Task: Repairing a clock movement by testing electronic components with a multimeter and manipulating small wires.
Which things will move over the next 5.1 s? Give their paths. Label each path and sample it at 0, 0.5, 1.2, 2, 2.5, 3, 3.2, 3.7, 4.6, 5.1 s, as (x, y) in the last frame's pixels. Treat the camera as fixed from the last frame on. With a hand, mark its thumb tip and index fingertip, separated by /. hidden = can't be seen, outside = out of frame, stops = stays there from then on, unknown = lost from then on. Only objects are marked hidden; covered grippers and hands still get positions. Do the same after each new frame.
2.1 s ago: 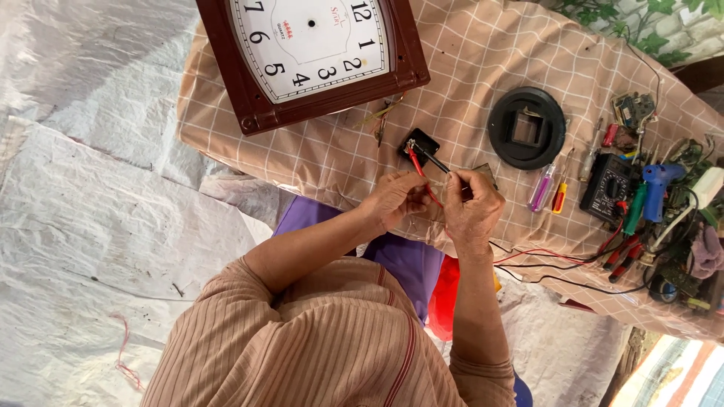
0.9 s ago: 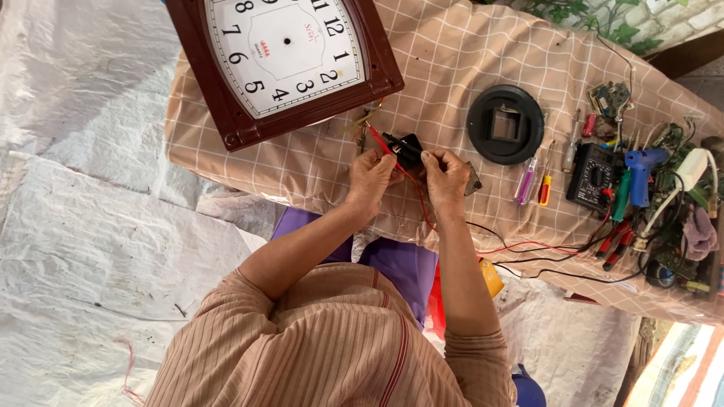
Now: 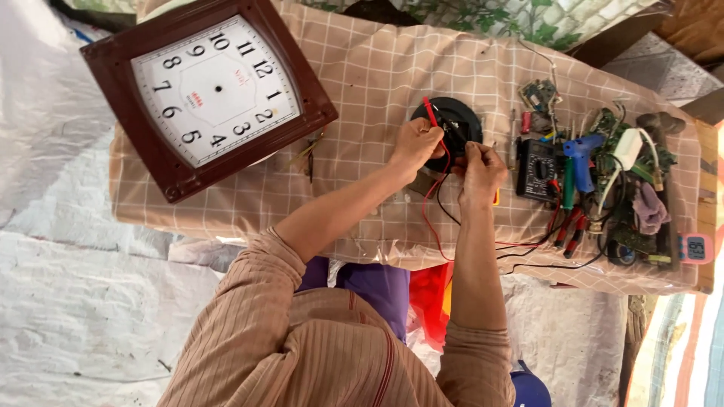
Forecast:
red multimeter probe: (431, 114) (432, 109) (449, 136) (445, 148) (446, 143) stops
black multimeter probe: (457, 131) (466, 127) (471, 143) (468, 142) (468, 143) (467, 143) (468, 145) (467, 145) (469, 144) (479, 146)
left hand: (439, 134)/(441, 132) (439, 130)/(432, 132) (458, 154)/(454, 156) (455, 170)/(452, 171) (456, 161)/(455, 161) stops
right hand: (468, 144)/(467, 143) (476, 141)/(477, 139) (489, 155)/(488, 155) (486, 154)/(485, 154) (484, 155)/(483, 156) (483, 156)/(482, 158) (484, 158)/(483, 159) (483, 157)/(482, 158) (487, 162)/(487, 162) (495, 163)/(495, 163)

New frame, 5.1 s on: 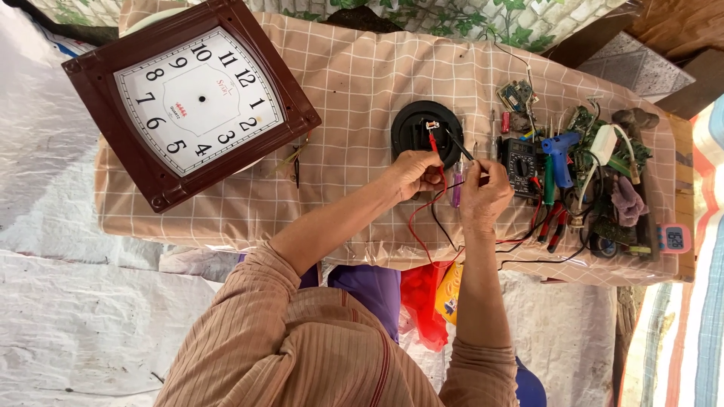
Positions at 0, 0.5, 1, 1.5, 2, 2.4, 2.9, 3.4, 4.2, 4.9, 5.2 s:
red multimeter probe: (433, 145) (430, 143) (430, 140) (430, 140) (428, 137) (428, 136) (453, 159) (512, 172) (495, 169) stops
black multimeter probe: (460, 147) (458, 147) (453, 144) (455, 142) (457, 141) (457, 145) (526, 187) (568, 199) (511, 194) (503, 193) (502, 190)
left hand: (442, 163)/(441, 163) (438, 162)/(437, 162) (440, 158)/(439, 159) (438, 157)/(437, 159) (436, 155)/(435, 155) (437, 155)/(435, 155) (459, 181)/(457, 182) (518, 189)/(512, 190) (500, 188)/(494, 191) (500, 194)/(497, 192) (496, 190)/(494, 188)
right hand: (477, 163)/(477, 163) (476, 163)/(475, 163) (470, 160)/(470, 159) (472, 156)/(470, 156) (474, 157)/(474, 156) (476, 160)/(475, 160) (525, 191)/(526, 189) (561, 205)/(563, 205) (518, 194)/(522, 197) (504, 199)/(510, 202) (503, 194)/(510, 192)

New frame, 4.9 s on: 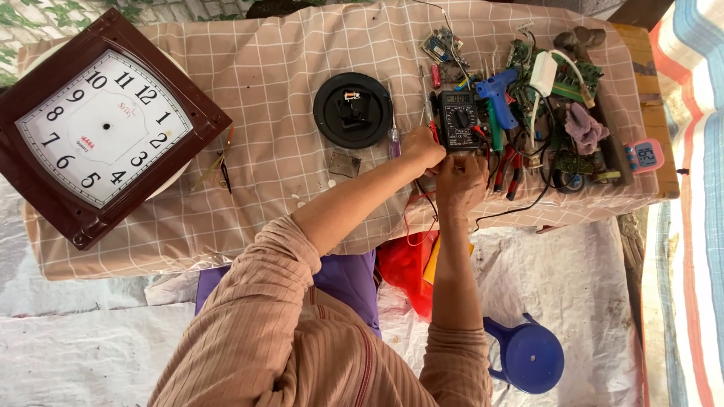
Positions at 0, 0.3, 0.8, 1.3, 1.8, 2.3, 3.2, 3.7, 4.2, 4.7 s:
black multimeter probe: (449, 155) (447, 152) (437, 134) stops
left hand: (440, 157)/(438, 155) (434, 154)/(433, 152) (353, 120)/(352, 73) (343, 121)/(352, 82) (345, 120)/(349, 92) (346, 120)/(352, 84) (350, 98)/(355, 91) (345, 120)/(351, 87) (347, 125)/(348, 94) (346, 128)/(347, 96)
right hand: (447, 160)/(453, 163) (444, 156)/(450, 152) (442, 155)/(465, 141) (371, 136)/(370, 117) (358, 131)/(354, 111) (356, 133)/(352, 111) (355, 138)/(353, 114) (357, 141)/(355, 118) (362, 139)/(360, 117) (369, 140)/(370, 113)

